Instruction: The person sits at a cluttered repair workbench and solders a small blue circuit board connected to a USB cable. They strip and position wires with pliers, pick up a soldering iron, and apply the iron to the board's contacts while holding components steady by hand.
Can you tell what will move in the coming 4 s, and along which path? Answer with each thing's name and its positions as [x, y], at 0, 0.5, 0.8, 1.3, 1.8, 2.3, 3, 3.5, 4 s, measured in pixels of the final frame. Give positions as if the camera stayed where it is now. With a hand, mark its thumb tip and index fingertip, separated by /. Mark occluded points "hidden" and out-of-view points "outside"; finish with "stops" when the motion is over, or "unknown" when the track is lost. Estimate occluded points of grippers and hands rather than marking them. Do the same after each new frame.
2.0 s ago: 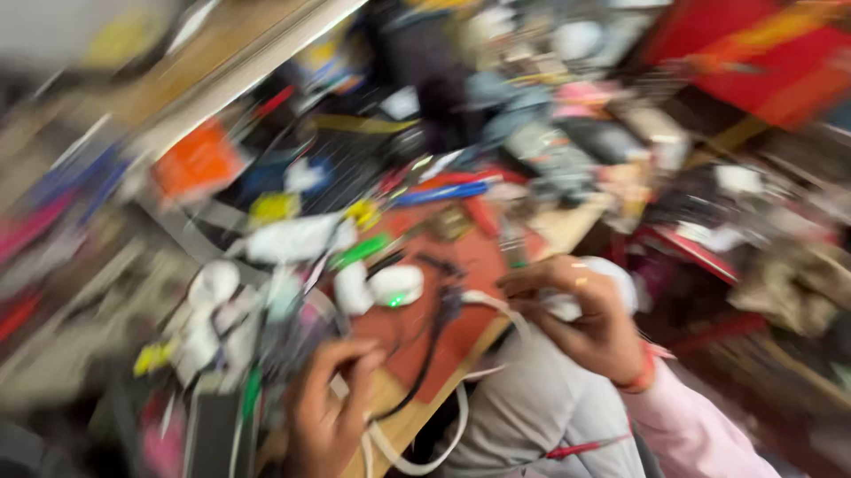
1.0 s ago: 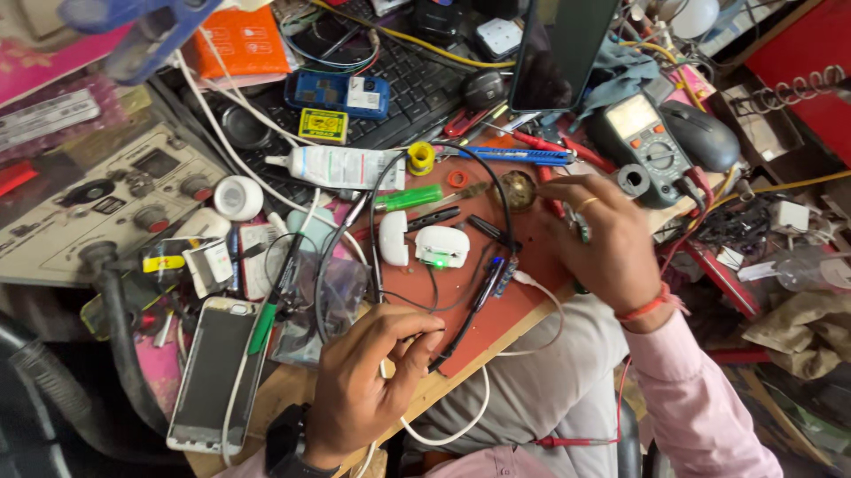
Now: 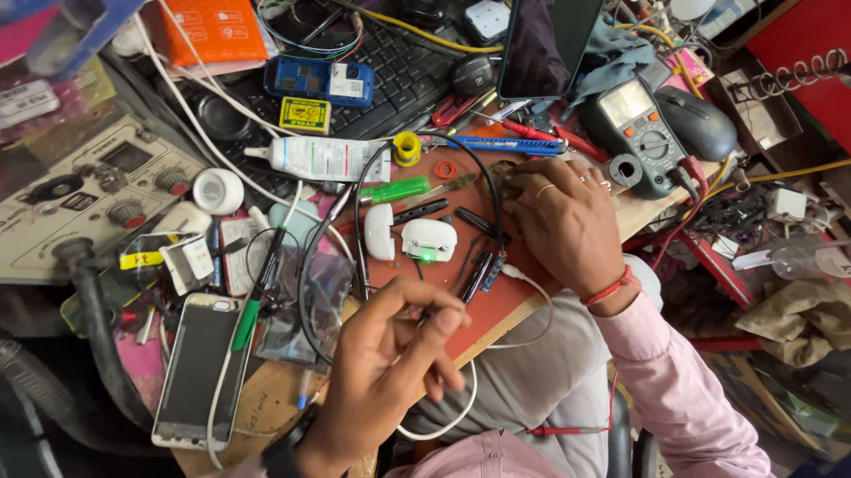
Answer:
thin black earphone wire: [428, 315] [425, 302] [432, 303] [431, 304] [433, 297] [437, 290] [444, 302] stops
left hand: [448, 323]/[451, 313] [446, 307]/[448, 297] [452, 312]/[455, 306] [457, 310]/[459, 305] [459, 303]/[464, 297] [461, 299]/[462, 288] [460, 309]/[464, 297] stops
right hand: [514, 207]/[513, 185] [515, 206]/[512, 153] [516, 205]/[508, 174] [515, 205]/[510, 175] [518, 209]/[524, 157] [534, 277]/[530, 244] [489, 306]/[493, 282] [500, 303]/[506, 289] [491, 307]/[496, 295]

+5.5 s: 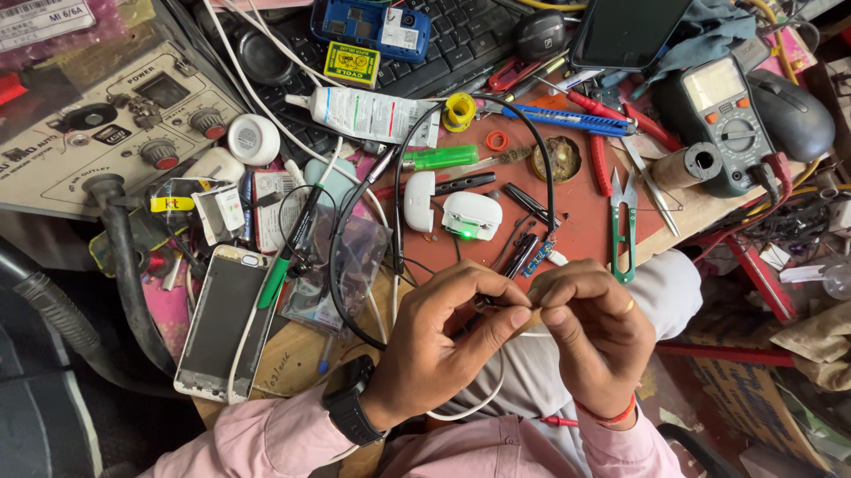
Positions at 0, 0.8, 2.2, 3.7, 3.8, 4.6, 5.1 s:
right hand: [547, 306]/[552, 298] [536, 316]/[547, 306] [550, 320]/[559, 294] [533, 310]/[553, 297] [534, 312]/[545, 302] [530, 320]/[558, 303] [566, 314]/[574, 300]

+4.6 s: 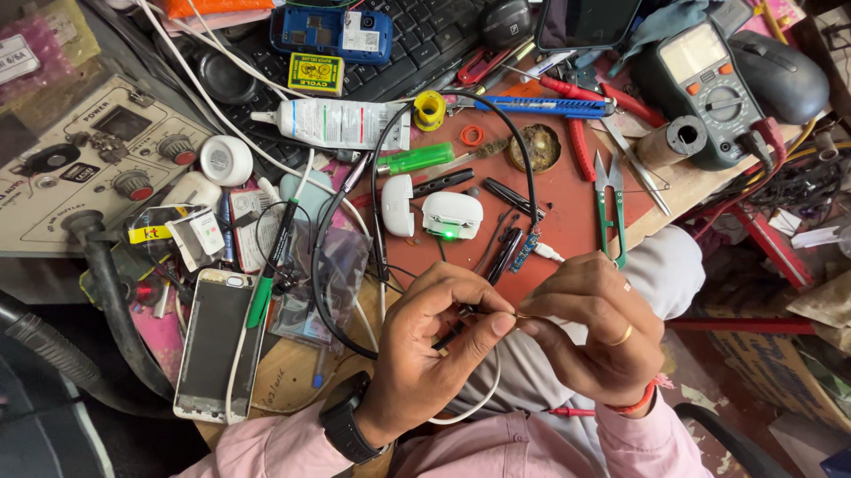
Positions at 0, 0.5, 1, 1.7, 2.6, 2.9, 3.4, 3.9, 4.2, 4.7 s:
thin black earphone wire: [479, 311] [479, 310] [487, 327] [473, 328] [459, 306] [463, 307] [468, 310] [464, 316] stops
left hand: [503, 322]/[501, 312] [505, 322]/[502, 310] [517, 341]/[512, 326] [506, 339]/[495, 324] [478, 316]/[481, 304] [484, 312]/[485, 299] [489, 317]/[485, 305] stops
right hand: [511, 318]/[537, 299] [548, 308]/[554, 293] [539, 338]/[559, 315] [714, 289]/[731, 261] outside outside outside outside outside outside

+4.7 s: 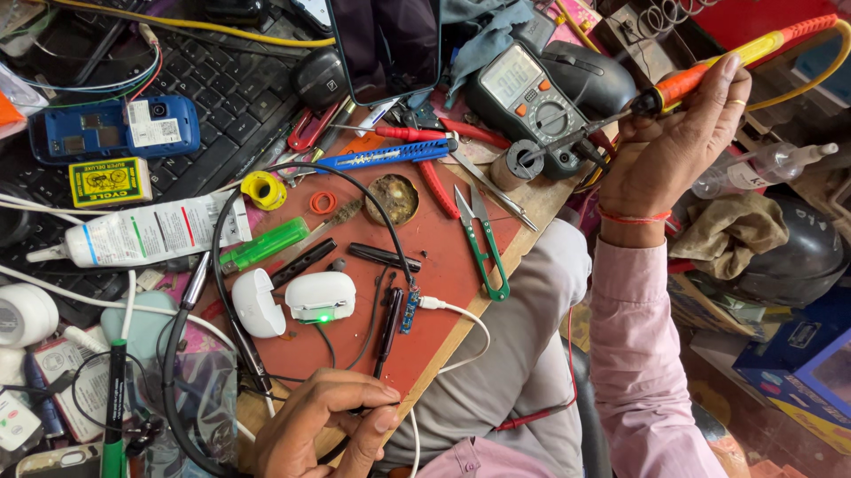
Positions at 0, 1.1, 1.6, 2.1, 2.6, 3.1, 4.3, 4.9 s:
orange and yellow soldering iron: [682, 84] [560, 310] [572, 319] [497, 365] [495, 357] [556, 354] [412, 435] [413, 438]
thin black earphone wire: [362, 410] [350, 403] [343, 403] [295, 402] [309, 405] [333, 416] [363, 442] [399, 451]
left hand: [388, 406]/[382, 393] [379, 403]/[374, 392] [371, 402]/[370, 389] [321, 397]/[321, 380] [337, 405]/[335, 385] [363, 415]/[358, 395] [382, 451]/[388, 432] [385, 453]/[401, 444]
right hand: [741, 71]/[715, 71] [605, 318]/[589, 295] [595, 312]/[579, 301] [533, 343]/[512, 351] [536, 324]/[515, 354] [596, 352]/[583, 326] [394, 406]/[408, 419] [401, 431]/[414, 422]

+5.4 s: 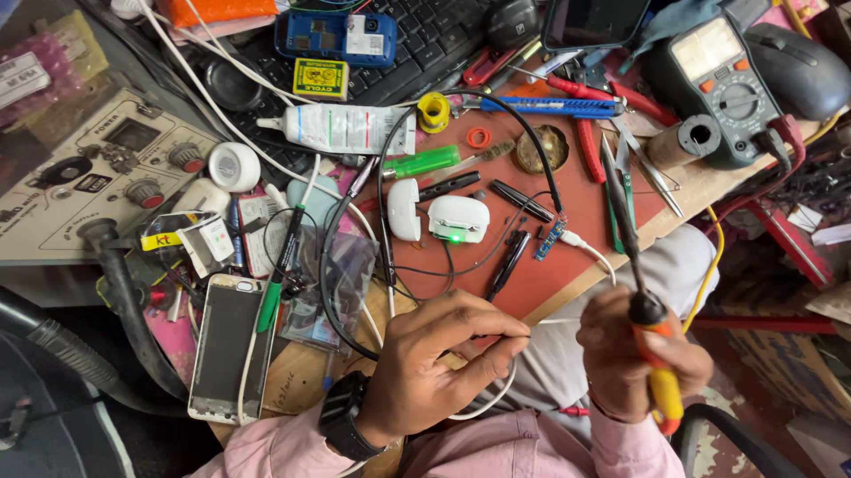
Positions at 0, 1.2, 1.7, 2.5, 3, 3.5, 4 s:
orange and yellow soldering iron: [652, 335] [631, 291] [628, 293] [616, 300] [620, 291] stops
thin black earphone wire: [492, 337] [457, 285] [454, 277] [452, 283] [455, 278] stops
left hand: [517, 346]/[519, 325] [483, 290]/[483, 272] [481, 283]/[479, 263] [475, 286]/[479, 270] [483, 276]/[483, 259] [481, 273]/[478, 259] [481, 273]/[475, 261]
right hand: [641, 382]/[652, 340] [677, 300]/[624, 290] [676, 298]/[611, 292] [656, 304]/[617, 292] [664, 294]/[616, 292] [664, 295]/[615, 295] [663, 294]/[609, 294]

